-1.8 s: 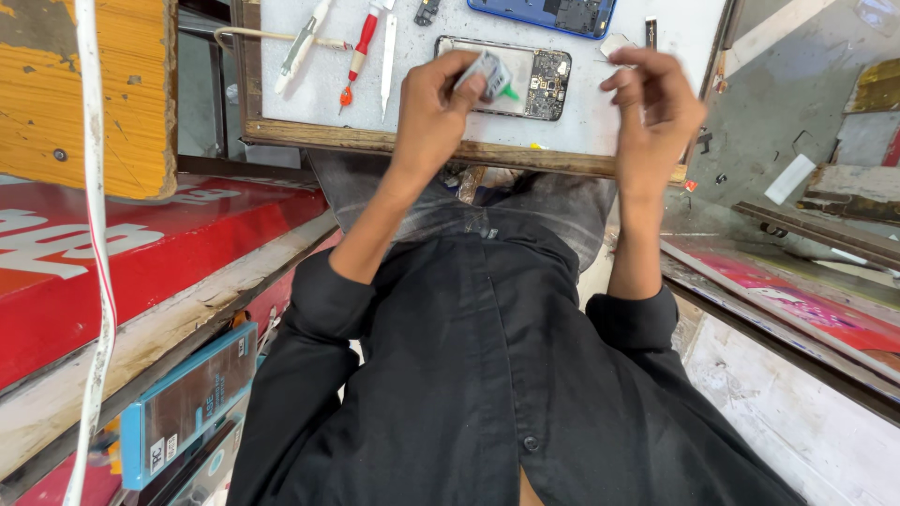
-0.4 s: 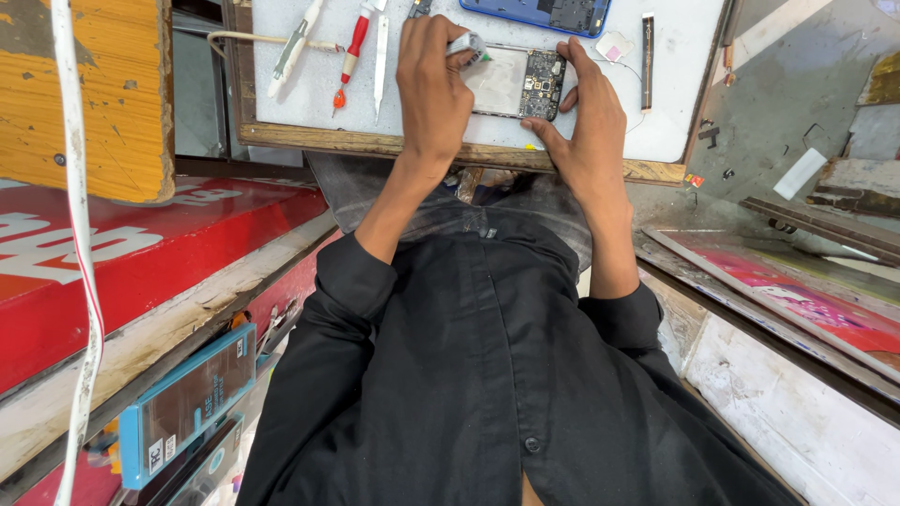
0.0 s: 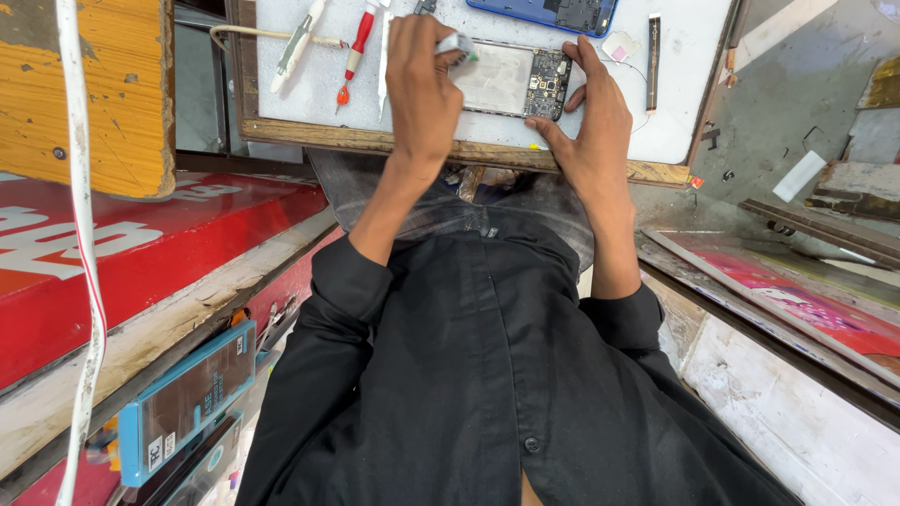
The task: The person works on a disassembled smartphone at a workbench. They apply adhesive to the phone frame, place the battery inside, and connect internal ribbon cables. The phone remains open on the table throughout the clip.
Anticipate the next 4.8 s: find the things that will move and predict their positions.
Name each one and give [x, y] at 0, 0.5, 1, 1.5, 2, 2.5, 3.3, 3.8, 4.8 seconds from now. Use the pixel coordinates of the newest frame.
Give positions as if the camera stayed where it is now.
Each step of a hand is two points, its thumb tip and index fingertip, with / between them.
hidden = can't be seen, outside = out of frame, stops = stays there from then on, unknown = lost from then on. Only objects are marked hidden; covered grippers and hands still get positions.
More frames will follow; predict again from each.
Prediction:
glue tube with green nozzle: [456, 49] [461, 43] [482, 90] [470, 82] [479, 79] [443, 73] [486, 90] [477, 64] [694, 21]
left hand: [437, 64]/[451, 39] [439, 61]/[457, 25] [472, 83]/[475, 72] [449, 91]/[469, 71] [455, 92]/[477, 63] [426, 88]/[442, 56] [463, 97]/[480, 71] [475, 80]/[467, 50] [423, 37]/[422, 18]
right hand: [526, 126]/[585, 37] [527, 125]/[588, 34] [527, 125]/[587, 34] [528, 124]/[590, 36] [528, 124]/[592, 35] [529, 125]/[591, 36] [528, 127]/[589, 38] [538, 114]/[568, 64] [723, 2]/outside

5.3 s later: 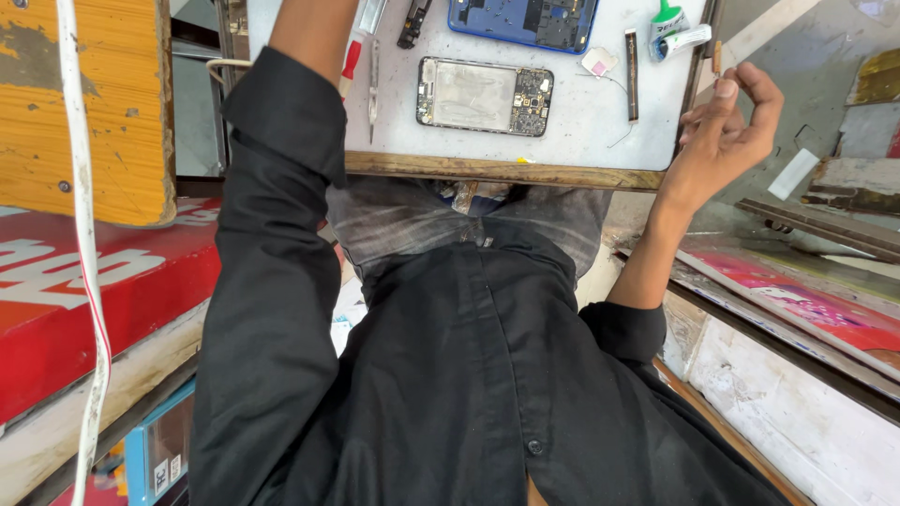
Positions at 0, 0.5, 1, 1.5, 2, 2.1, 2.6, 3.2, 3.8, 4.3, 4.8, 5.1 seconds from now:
flat dark ribbon cable: [631, 76] [631, 76] [631, 76] [631, 76] [631, 76] [631, 76] [631, 76] [631, 76] [631, 76] [631, 76] [648, 82] [641, 108]
right hand: [736, 79]/[739, 70] [585, 132]/[580, 119] [544, 130]/[561, 98] [542, 132]/[560, 97] [541, 128]/[543, 102] [536, 125]/[538, 101] [499, 122]/[505, 94] [531, 124]/[537, 96] [562, 141]/[553, 124] [610, 116]/[618, 97] [649, 91]/[657, 90] [625, 120]/[645, 100]

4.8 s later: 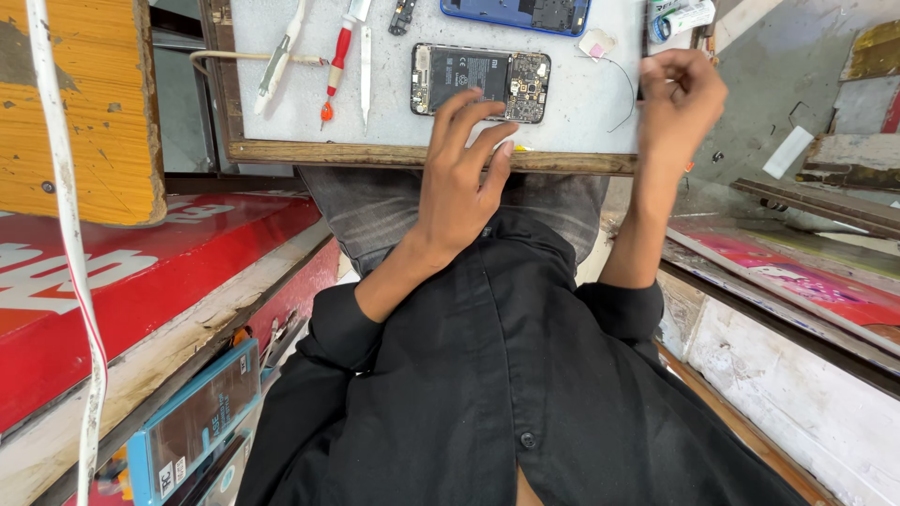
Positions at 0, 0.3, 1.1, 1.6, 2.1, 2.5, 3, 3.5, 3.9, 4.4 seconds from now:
flat dark ribbon cable: [645, 51] [639, 75] [509, 118] [489, 95] [488, 93] [489, 93] [486, 93] [483, 100] [458, 94] [465, 97]
left hand: [511, 145]/[513, 124] [553, 123]/[558, 97] [493, 149]/[502, 130] [472, 107]/[487, 90] [471, 105]/[489, 88] [473, 107]/[489, 89] [470, 106]/[487, 89] [464, 108]/[477, 84] [403, 119]/[402, 95] [431, 124]/[432, 83]
right hand: [646, 60]/[655, 59] [623, 89]/[643, 68] [521, 128]/[506, 111] [565, 119]/[552, 97] [540, 142]/[517, 98] [539, 144]/[516, 98] [534, 137]/[517, 96] [527, 146]/[516, 98] [486, 114]/[468, 83] [457, 116]/[443, 88]

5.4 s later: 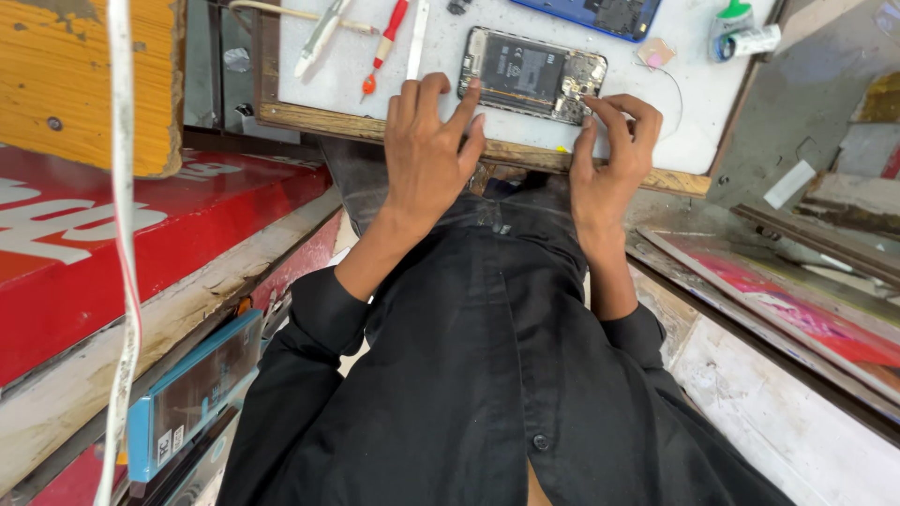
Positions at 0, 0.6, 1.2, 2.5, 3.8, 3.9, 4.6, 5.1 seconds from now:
thin black antenna wire: [678, 90] [678, 90] [678, 90] [663, 97] [618, 126] [612, 126] [509, 162] [513, 166]
left hand: [477, 122]/[476, 84] [467, 122]/[472, 84] [480, 124]/[469, 87] [549, 150]/[564, 131] [555, 209]/[554, 207] [555, 207]/[554, 197] [496, 149]/[498, 152] [499, 154]/[501, 155]
right hand: [589, 120]/[589, 99] [592, 122]/[592, 95] [576, 132]/[608, 84] [641, 120]/[629, 117] [612, 139]/[601, 144] [602, 141]/[593, 144] [552, 174]/[546, 163] [552, 172]/[546, 161]

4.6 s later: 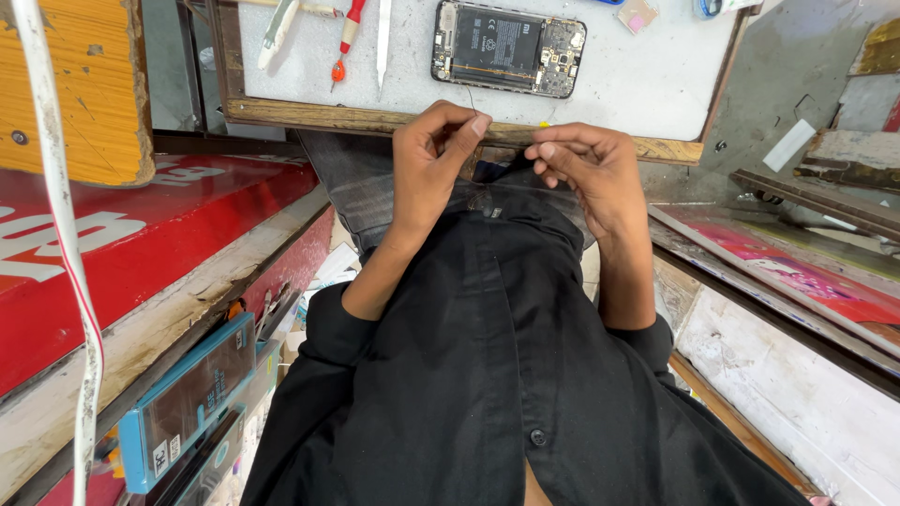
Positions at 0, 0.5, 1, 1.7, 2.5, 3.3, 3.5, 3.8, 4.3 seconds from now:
thin black antenna wire: [499, 136] [503, 140] [501, 142] [526, 133] [529, 135] [503, 90] [503, 90] [502, 91] [534, 97]
left hand: [484, 122]/[486, 126] [487, 128]/[491, 129] [487, 126]/[491, 128] [521, 156]/[518, 153] [504, 143]/[496, 147] [436, 83]/[434, 76] [438, 79]/[434, 76] [433, 68]/[426, 79] [519, 119]/[520, 92]
right hand: [545, 147]/[538, 135] [545, 144]/[539, 133] [535, 140]/[522, 143] [537, 129]/[537, 118] [563, 119]/[562, 120] [574, 92]/[570, 100] [573, 91]/[570, 99] [576, 90]/[573, 98] [554, 95]/[551, 104]

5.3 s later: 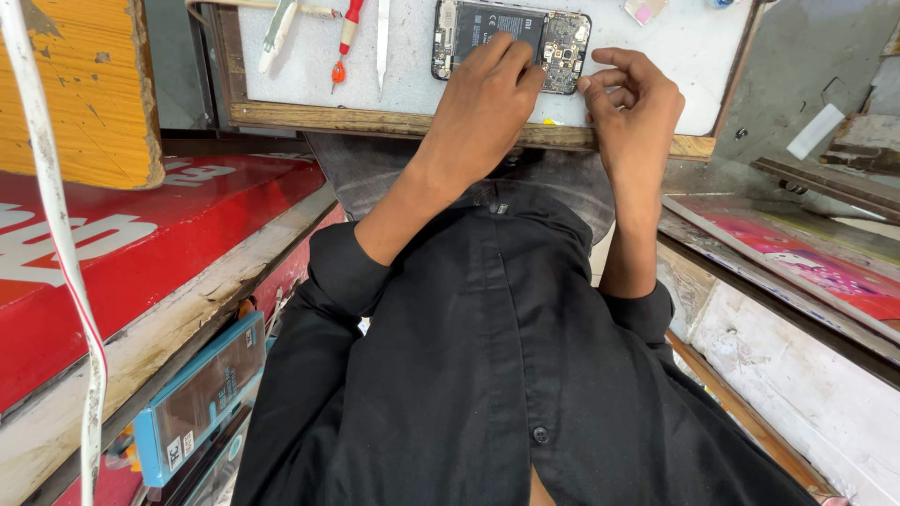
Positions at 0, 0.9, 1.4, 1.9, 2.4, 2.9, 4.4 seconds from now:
left hand: [516, 92]/[530, 77] [524, 87]/[534, 75] [525, 88]/[537, 72] [525, 89]/[540, 71] [520, 93]/[538, 76] [493, 102]/[515, 87] [497, 102]/[513, 91]
right hand: [588, 77]/[598, 55] [577, 85]/[593, 53] [567, 84]/[592, 52] [569, 85]/[596, 50] [568, 83]/[598, 51] [568, 87]/[605, 51] [564, 128]/[541, 93]

